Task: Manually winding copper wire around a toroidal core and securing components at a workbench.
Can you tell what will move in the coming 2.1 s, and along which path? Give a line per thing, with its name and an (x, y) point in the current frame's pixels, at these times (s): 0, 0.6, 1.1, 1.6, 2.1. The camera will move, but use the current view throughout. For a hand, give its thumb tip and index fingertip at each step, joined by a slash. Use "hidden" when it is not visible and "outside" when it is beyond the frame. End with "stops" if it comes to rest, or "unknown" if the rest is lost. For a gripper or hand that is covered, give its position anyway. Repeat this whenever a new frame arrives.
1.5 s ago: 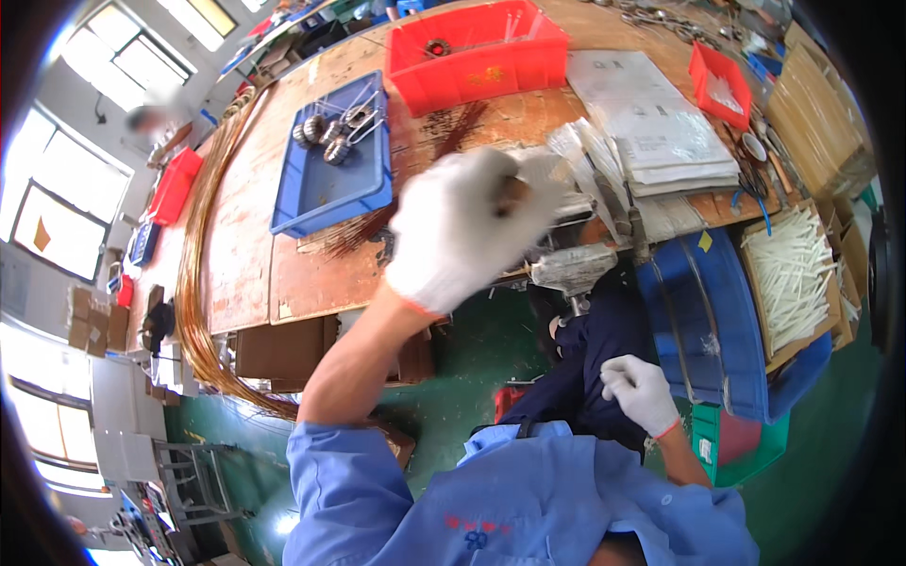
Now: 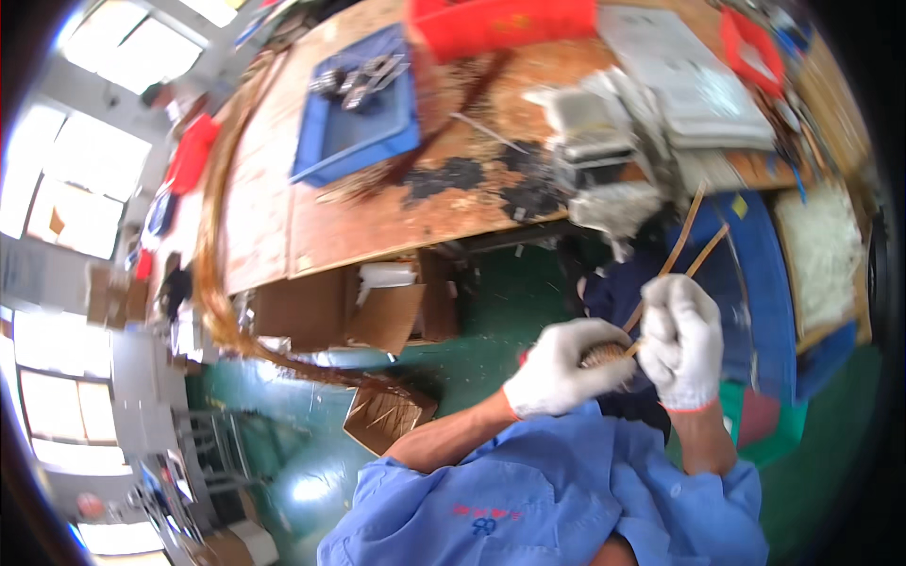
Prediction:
copper-wound toroidal coil with leads: (604, 359) (584, 365) (434, 160) (429, 13) outside
left hand: (626, 369)/(622, 347) (596, 359)/(602, 340) (417, 142)/(432, 133) (433, 11)/outside outside
right hand: (683, 276)/(652, 295) (695, 264)/(668, 233) (656, 308)/(646, 302) (574, 200)/(578, 169) (544, 179)/(549, 161)

